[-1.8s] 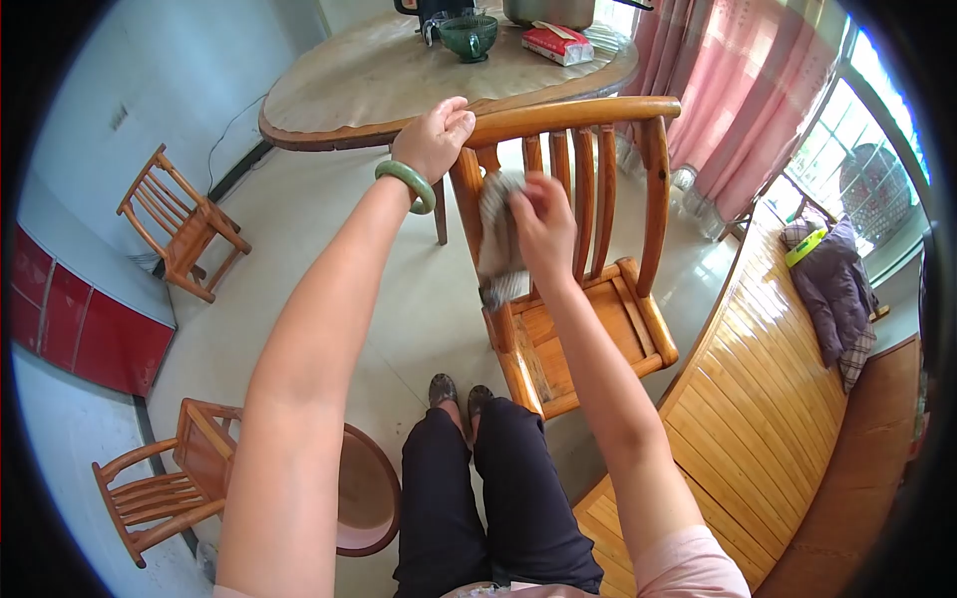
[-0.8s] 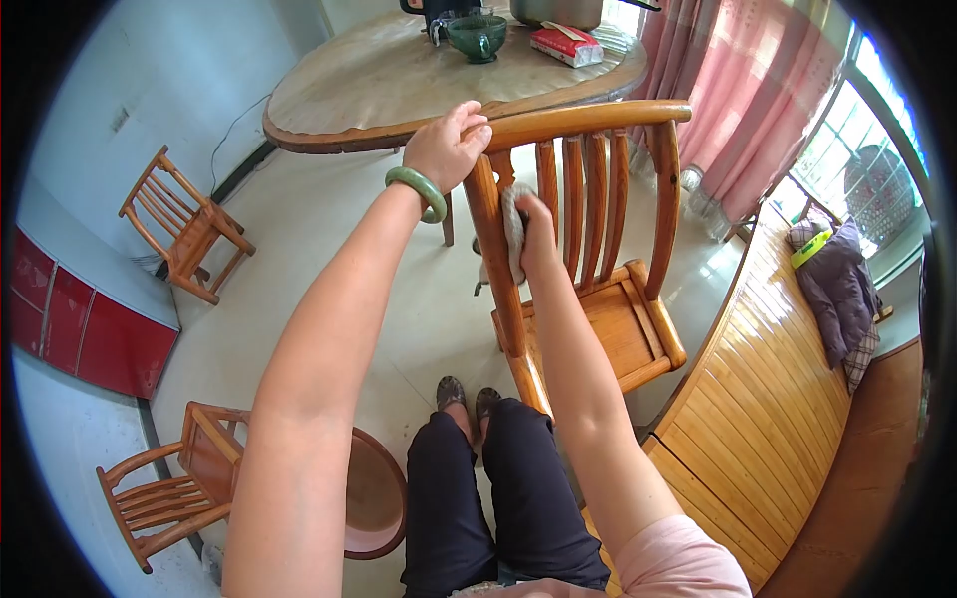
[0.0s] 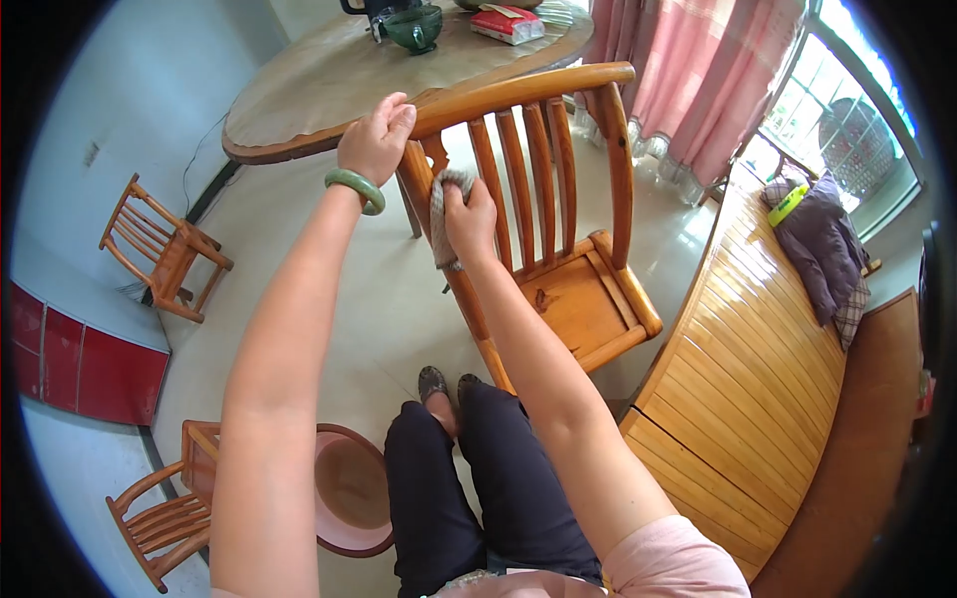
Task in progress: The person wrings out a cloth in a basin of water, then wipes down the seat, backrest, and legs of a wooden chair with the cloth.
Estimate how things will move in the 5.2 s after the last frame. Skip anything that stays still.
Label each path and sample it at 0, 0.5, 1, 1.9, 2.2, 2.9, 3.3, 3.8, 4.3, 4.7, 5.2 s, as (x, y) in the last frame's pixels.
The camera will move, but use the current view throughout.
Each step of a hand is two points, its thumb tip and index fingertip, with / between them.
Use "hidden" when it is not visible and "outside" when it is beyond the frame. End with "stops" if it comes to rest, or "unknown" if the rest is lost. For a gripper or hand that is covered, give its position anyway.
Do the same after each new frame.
grey cleaning cloth: (446, 214) (581, 220) (593, 149) (557, 230) (532, 169) (605, 309) (553, 403) (588, 327) (513, 374) (554, 401) (642, 307)
wooden slat-back chair: (535, 242) (523, 242) (524, 236) (496, 286) (497, 304) (495, 316) (509, 309) (506, 305) (503, 310) (504, 294) (565, 255)
left hand: (412, 109)/(401, 97) (420, 116)/(408, 103) (424, 119)/(408, 104) (355, 238)/(336, 212) (354, 233)/(332, 208) (346, 229)/(325, 212) (343, 226)/(330, 206) (347, 230)/(332, 213) (373, 259)/(349, 220) (374, 270)/(340, 222) (563, 244)/(542, 252)
right hand: (451, 187)/(456, 185) (603, 180)/(615, 173) (600, 104)/(628, 98) (572, 197)/(576, 202) (532, 151)/(535, 138) (616, 337)/(619, 327) (548, 457)/(545, 449) (607, 336)/(614, 327) (524, 410)/(526, 401) (551, 461)/(562, 443) (652, 326)/(663, 320)

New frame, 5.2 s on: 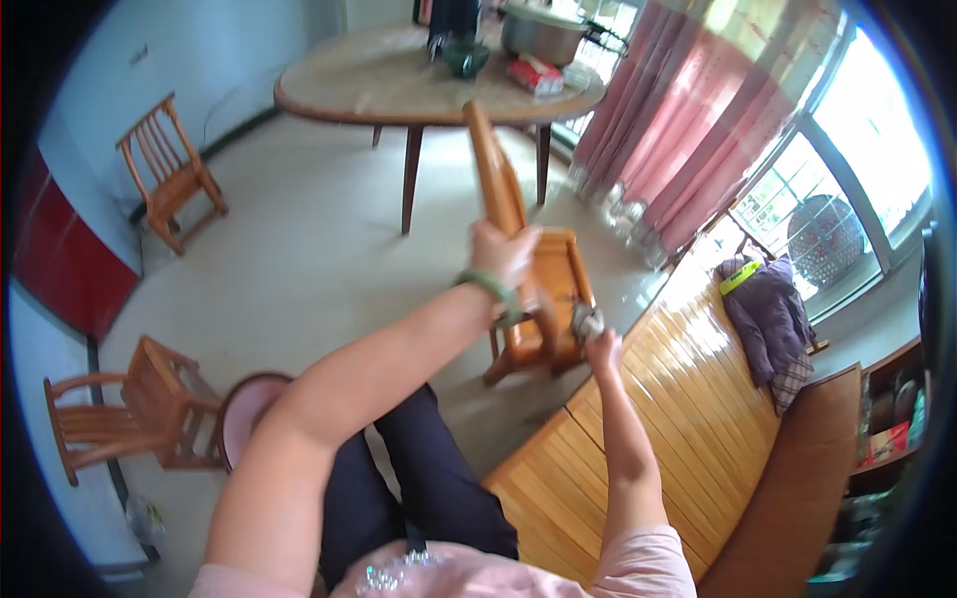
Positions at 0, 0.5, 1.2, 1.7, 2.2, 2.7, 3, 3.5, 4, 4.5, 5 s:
grey cleaning cloth: (586, 323) (594, 455) (436, 348) (524, 260) (489, 214) (506, 247) (498, 266) (521, 266) (540, 255) (525, 298) (514, 226)
wooden slat-back chair: (531, 262) (517, 275) (517, 275) (521, 260) (531, 261) (529, 264) (531, 263) (533, 263) (531, 272) (525, 265) (526, 265)
left hand: (533, 226)/(516, 232) (517, 375)/(505, 348) (438, 332)/(449, 328) (543, 285)/(543, 271) (513, 224)/(510, 215) (526, 251)/(520, 246) (512, 259)/(516, 253) (537, 267)/(535, 265) (550, 251)/(561, 245) (538, 296)/(536, 297) (541, 221)/(535, 204)
right hand: (592, 340)/(602, 338) (621, 433)/(621, 429) (516, 241)/(514, 219) (497, 165)/(507, 148) (501, 165)/(507, 152) (502, 168)/(506, 160) (503, 164)/(508, 159) (502, 165)/(510, 160) (501, 163)/(512, 158) stops

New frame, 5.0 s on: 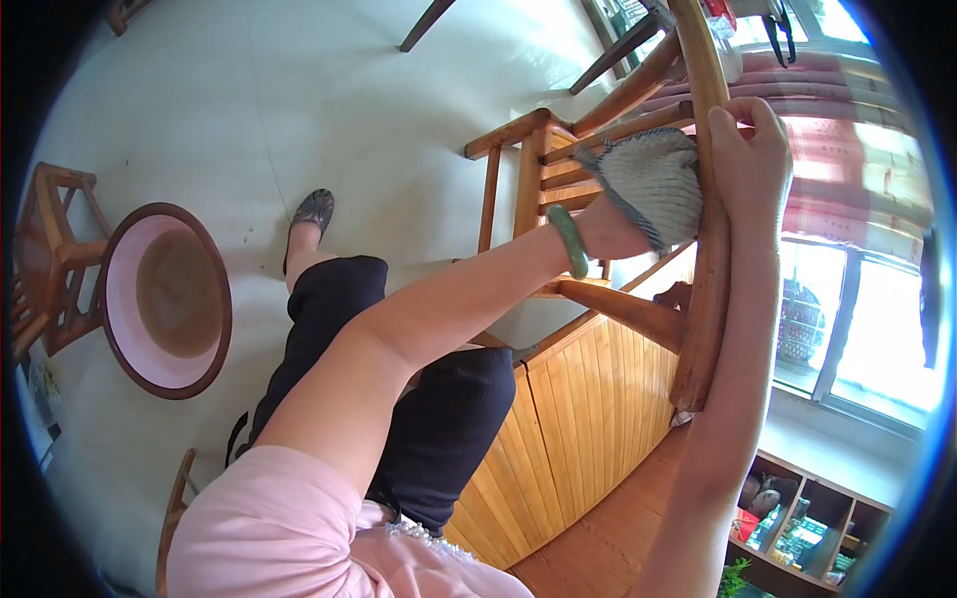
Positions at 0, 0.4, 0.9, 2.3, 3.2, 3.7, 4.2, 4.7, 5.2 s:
grey cleaning cloth: (650, 182) (578, 173) (612, 172) (666, 175) (655, 131) (651, 131) (650, 172) (656, 161) (662, 201)
left hand: (694, 214)/(701, 187) (594, 190)/(601, 194) (634, 213)/(647, 185) (677, 217)/(662, 142) (645, 112)/(662, 106) (645, 113)/(666, 108) (642, 160)/(660, 144) (647, 143)/(667, 141) (656, 210)/(673, 204)
right hand: (722, 115)/(726, 113) (722, 108)/(726, 113) (742, 88)/(729, 120) (723, 88)/(728, 110) stops

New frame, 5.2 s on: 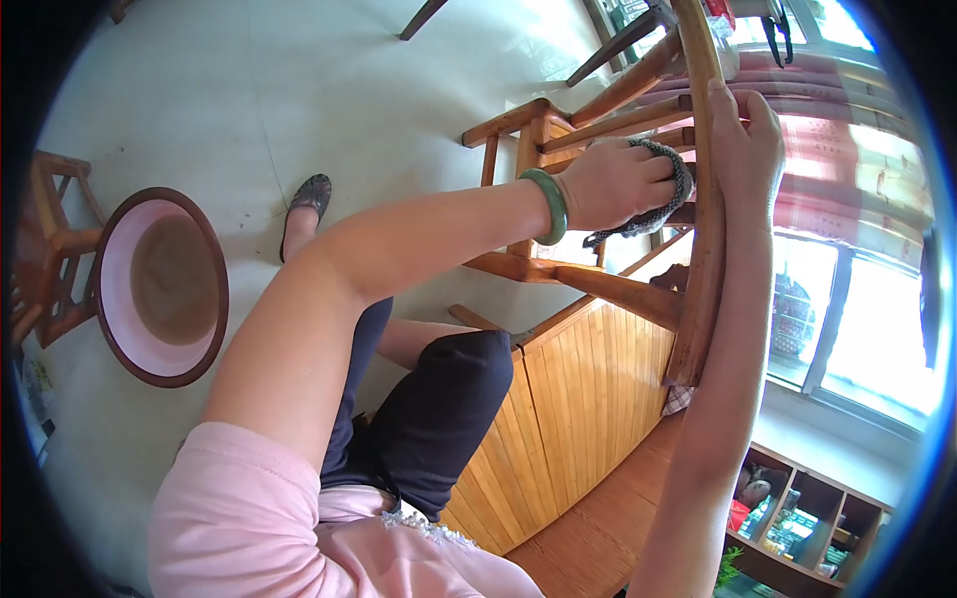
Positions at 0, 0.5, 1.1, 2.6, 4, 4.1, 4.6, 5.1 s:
grey cleaning cloth: (661, 187) (664, 187) (664, 218) (623, 288) (592, 100) (575, 132) (526, 250) (495, 179)
wooden slat-back chair: (579, 193) (580, 192) (583, 190) (577, 187) (576, 166) (575, 167) (559, 174) (575, 171)
left hand: (654, 196)/(671, 190) (644, 204)/(669, 197) (661, 228)/(672, 196) (622, 306)/(642, 281) (625, 124)/(625, 124) (604, 156)/(593, 165) (529, 276)/(539, 255) (503, 190)/(508, 180)
right hand: (714, 84)/(724, 103) (711, 85)/(723, 103) (715, 87)/(723, 104) (717, 93)/(727, 112) (750, 83)/(729, 110) (747, 84)/(729, 114) (704, 97)/(722, 91) (709, 104)/(723, 91)

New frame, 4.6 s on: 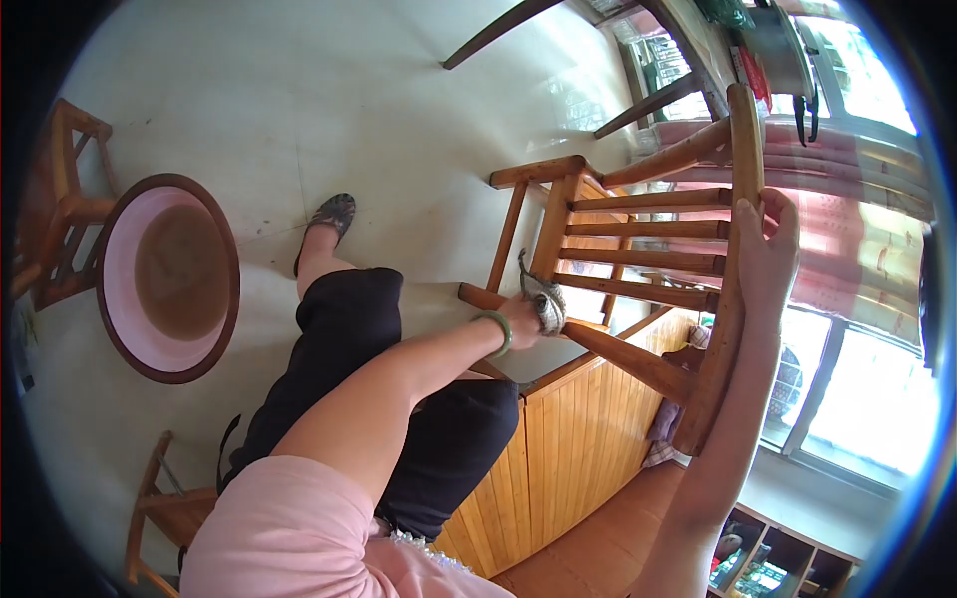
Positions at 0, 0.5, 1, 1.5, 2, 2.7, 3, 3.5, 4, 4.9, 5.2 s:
grey cleaning cloth: (544, 305) (524, 232) (535, 275) (542, 269) (538, 281) (535, 268) (516, 253) (517, 285) (525, 286) (522, 217) (521, 264)
wooden slat-back chair: (601, 251) (616, 251) (634, 264) (647, 270) (646, 271) (628, 267) (604, 272) (679, 311) (671, 304) (696, 290) (693, 282)
left hand: (544, 331)/(555, 311) (530, 244)/(536, 234) (523, 292)/(528, 287) (540, 280)/(546, 275) (525, 294)/(530, 290) (535, 283)/(547, 276) (504, 268)/(505, 261) (527, 278)/(534, 260) (543, 277)/(548, 258) (530, 236)/(533, 224) (521, 253)/(526, 235)
right hand: (745, 203)/(760, 195) (748, 209)/(761, 194) (753, 209)/(758, 197) (752, 210)/(762, 197) (755, 215)/(765, 201) (722, 239)/(754, 201) (707, 263)/(740, 210) (745, 277)/(763, 230) (728, 271)/(761, 227) (739, 274)/(759, 227) (740, 269)/(771, 223)

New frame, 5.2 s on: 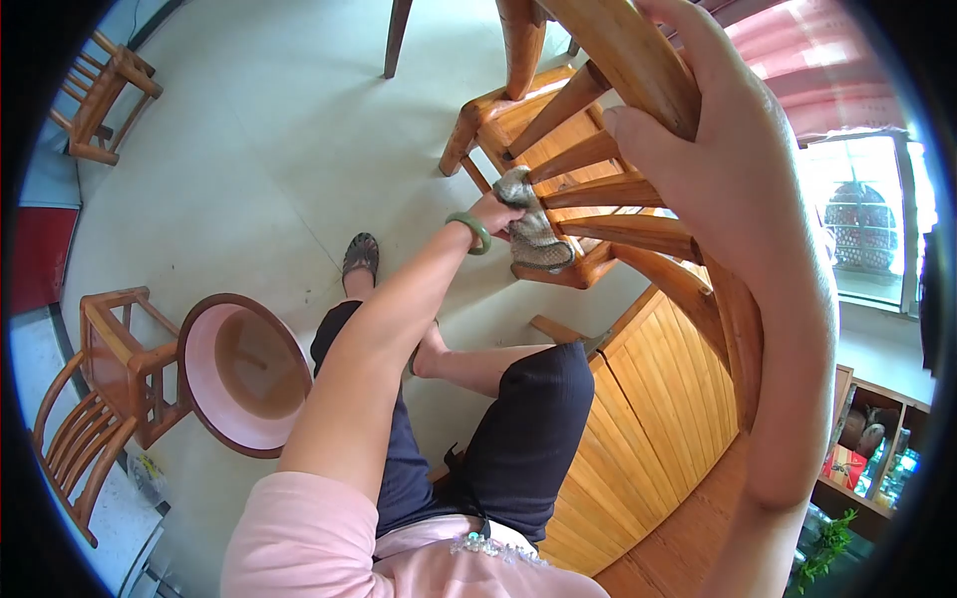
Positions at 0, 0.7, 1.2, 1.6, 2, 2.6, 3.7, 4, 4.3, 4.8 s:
grey cleaning cloth: (531, 221) (458, 117) (485, 141) (485, 149) (468, 151) (488, 117) (570, 250) (573, 262) (578, 253) (574, 248)
wooden slat-back chair: (576, 172) (557, 159) (563, 133) (575, 141) (592, 153) (581, 182) (674, 265) (634, 250) (637, 228) (658, 259)
left hand: (523, 211)/(523, 190) (468, 152)/(469, 147) (471, 160)/(473, 159) (482, 177)/(481, 169) (477, 165)/(473, 153) (507, 149)/(513, 134) (568, 266)/(582, 251) (560, 284)/(578, 269) (572, 271)/(587, 255) (595, 262)/(598, 255)
right hand: (629, 105)/(663, 4) (613, 100)/outside (651, 121)/(646, 14) (645, 120)/(643, 17) (650, 111)/(648, 12) (649, 189)/(646, 116) (755, 305)/(765, 232) (731, 265)/(740, 174) (747, 236)/(753, 153) (770, 271)/(782, 177)

